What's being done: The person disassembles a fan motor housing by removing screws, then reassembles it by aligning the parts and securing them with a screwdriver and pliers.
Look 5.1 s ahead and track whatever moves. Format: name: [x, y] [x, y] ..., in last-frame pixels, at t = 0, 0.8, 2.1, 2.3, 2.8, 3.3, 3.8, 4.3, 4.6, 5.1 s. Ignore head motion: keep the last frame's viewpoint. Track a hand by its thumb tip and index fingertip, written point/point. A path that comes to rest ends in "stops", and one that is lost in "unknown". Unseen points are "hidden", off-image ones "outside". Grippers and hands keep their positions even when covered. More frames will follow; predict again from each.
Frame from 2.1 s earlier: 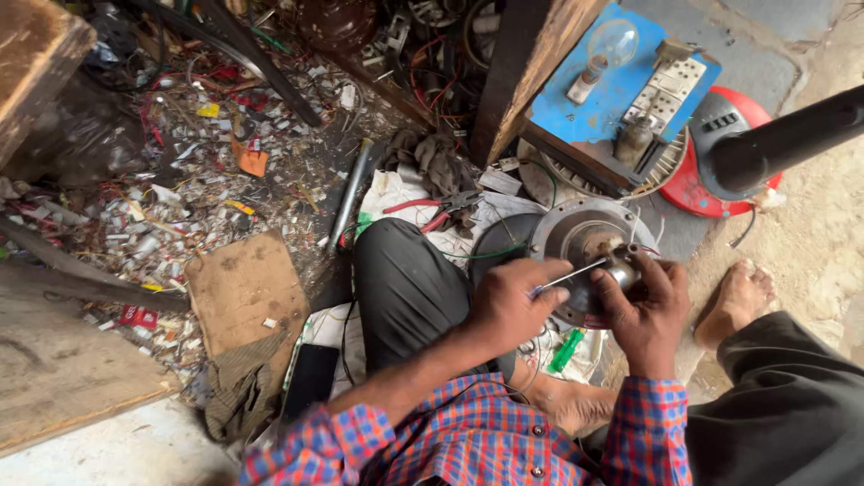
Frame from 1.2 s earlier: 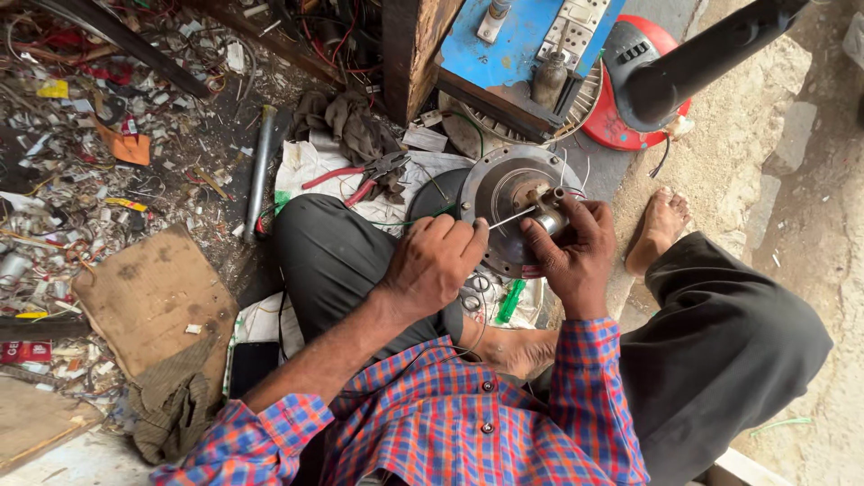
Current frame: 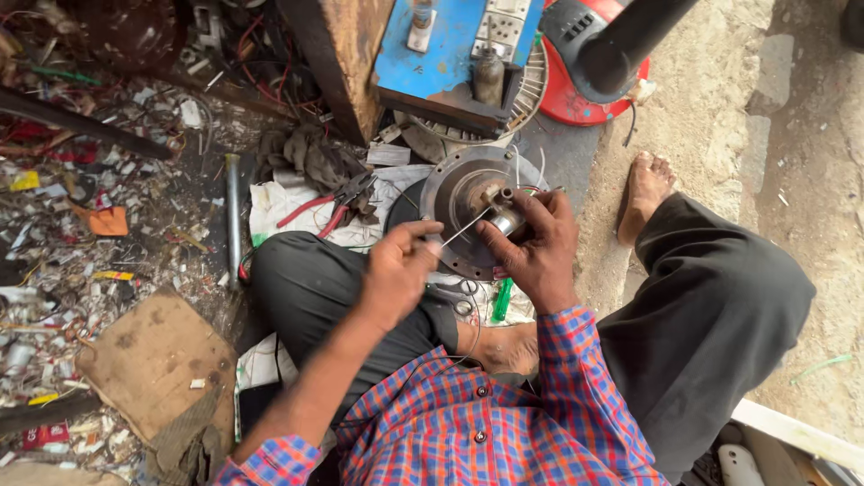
blue-handled screwdriver: [450, 239] [446, 249] [524, 281] [522, 278] [535, 252] [537, 252] [534, 250] [531, 252] [537, 251] [546, 248]
round metal fan motor with capacitor: [483, 209] [489, 210] [524, 205] [513, 206] [510, 195] [509, 197] [505, 196] [506, 196] [506, 196] [538, 193]
left hand: [434, 245]/[442, 219] [439, 247]/[454, 221] [497, 205]/[514, 174] [494, 205]/[501, 179] [496, 204]/[493, 186] [495, 205]/[493, 186] [493, 205]/[491, 186] [492, 204]/[492, 186] [493, 204]/[491, 186] [537, 168]/[537, 136]
right hand: [482, 227]/[509, 193] [486, 228]/[516, 196] [531, 309]/[520, 297] [533, 304]/[528, 292] [543, 278]/[548, 264] [540, 276]/[548, 261] [538, 278]/[547, 261] [536, 277]/[545, 262] [539, 275]/[548, 260] [547, 265]/[563, 252]

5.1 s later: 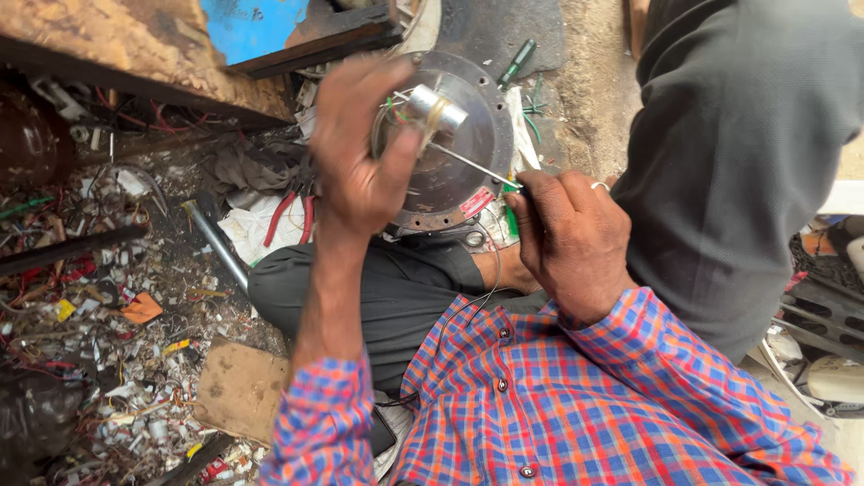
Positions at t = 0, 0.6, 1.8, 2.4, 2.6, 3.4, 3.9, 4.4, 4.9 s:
blue-handled screwdriver: [499, 178] [484, 149] [479, 136] [486, 140] [457, 127] [451, 121] [470, 146] [455, 147] [480, 140]
round metal fan motor with capacitor: [432, 142] [420, 141] [418, 139] [425, 143] [425, 132] [419, 126] [421, 144] [421, 152] [426, 140]
left hand: [403, 121]/[391, 68] [409, 66]/[448, 77] [394, 75]/[430, 82] [399, 72]/[429, 82] [399, 65]/[428, 77] [391, 60]/[425, 70] [394, 76]/[425, 83] [400, 86]/[428, 93] [404, 62]/[429, 62]
right hand: [512, 196]/[521, 173] [505, 160]/[528, 167] [500, 158]/[494, 141] [488, 157]/[485, 126] [504, 153]/[473, 124] [498, 153]/[465, 122] [488, 151]/[472, 145] [484, 164]/[467, 141] [491, 154]/[486, 154]

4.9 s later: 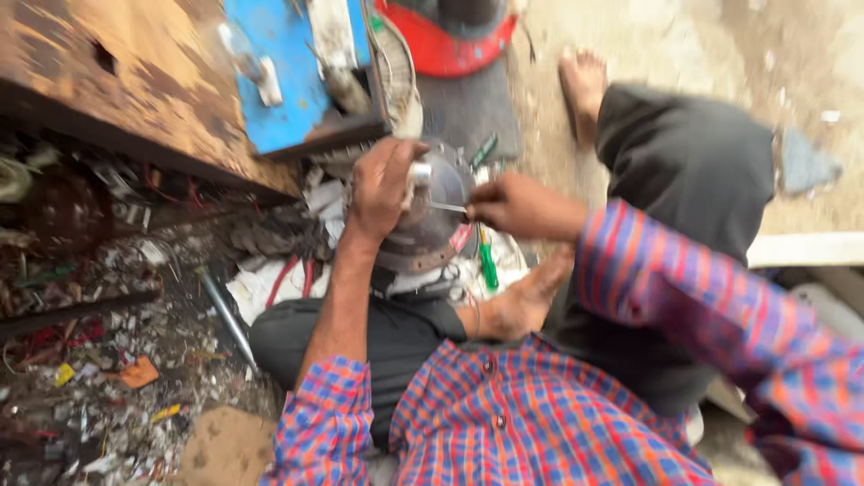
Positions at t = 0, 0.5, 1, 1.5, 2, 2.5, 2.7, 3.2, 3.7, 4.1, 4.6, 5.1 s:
blue-handled screwdriver: [459, 209] [508, 170] [494, 191] [462, 207] [464, 195] [468, 191] [435, 191] [467, 220] [423, 248] [437, 235] [486, 192] [467, 221]
left hand: [400, 150]/[418, 152] [432, 218]/[380, 191] [398, 217]/[390, 206] [397, 218]/[397, 202] [437, 208]/[434, 204] [440, 212]/[431, 211] [434, 214]/[425, 214] [392, 235]/[384, 225] [412, 254]/[406, 249] [412, 250]/[403, 245] [447, 253]/[442, 248] [432, 223]/[432, 212]
right hand: [468, 218]/[465, 221] [509, 191]/[511, 169] [487, 214]/[499, 201] [439, 225]/[445, 224] [453, 206]/[458, 203] [454, 204]/[453, 202] [447, 198]/[444, 187] [455, 224]/[459, 220] [427, 250]/[418, 232] [429, 241]/[429, 226] [462, 214]/[462, 213] [452, 227]/[452, 215]

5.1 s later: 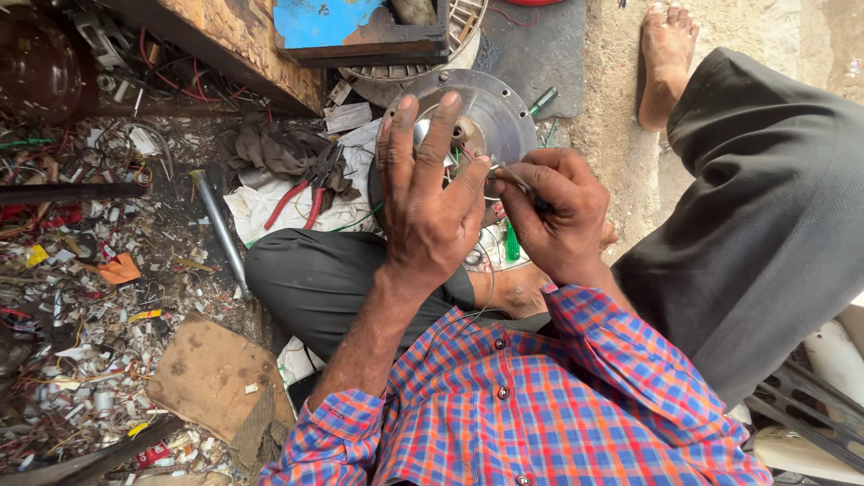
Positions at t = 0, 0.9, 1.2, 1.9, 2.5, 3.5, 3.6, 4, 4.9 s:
blue-handled screwdriver: [521, 185] [537, 148] [504, 194] [507, 195] [508, 187] [496, 180] [500, 180] [512, 181] [499, 196]
left hand: [477, 174]/[482, 162] [494, 175]/[492, 172] [491, 176]/[489, 174] [492, 171]/[488, 169] [425, 208]/[426, 193] [473, 232]/[468, 224] [473, 231]/[468, 224] [471, 210]/[466, 201] [487, 170]/[474, 167]
right hand: [500, 186]/[505, 172] [520, 163]/[514, 170] [510, 176]/[505, 153] [505, 178]/[507, 161] [510, 199]/[505, 178] [465, 184]/[456, 183] [456, 178]/[452, 184] [480, 180]/[483, 188] [494, 180]/[499, 163]

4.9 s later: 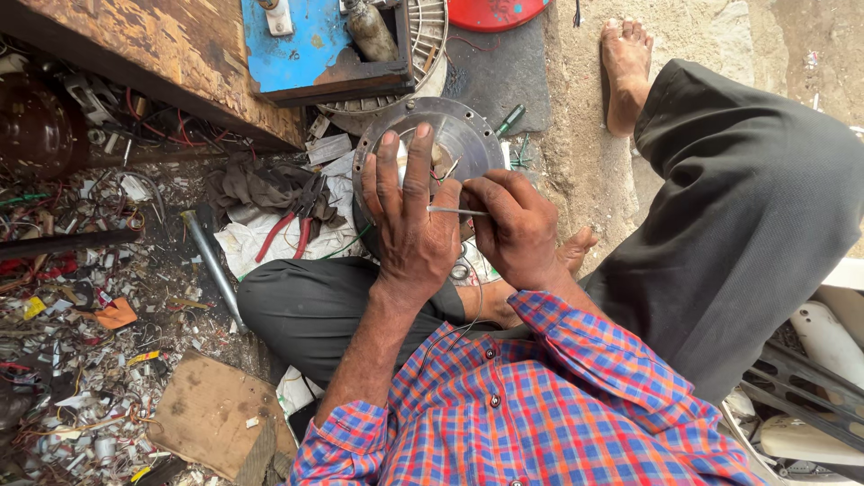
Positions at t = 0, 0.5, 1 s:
blue-handled screwdriver: [473, 212] [510, 167] [475, 217]

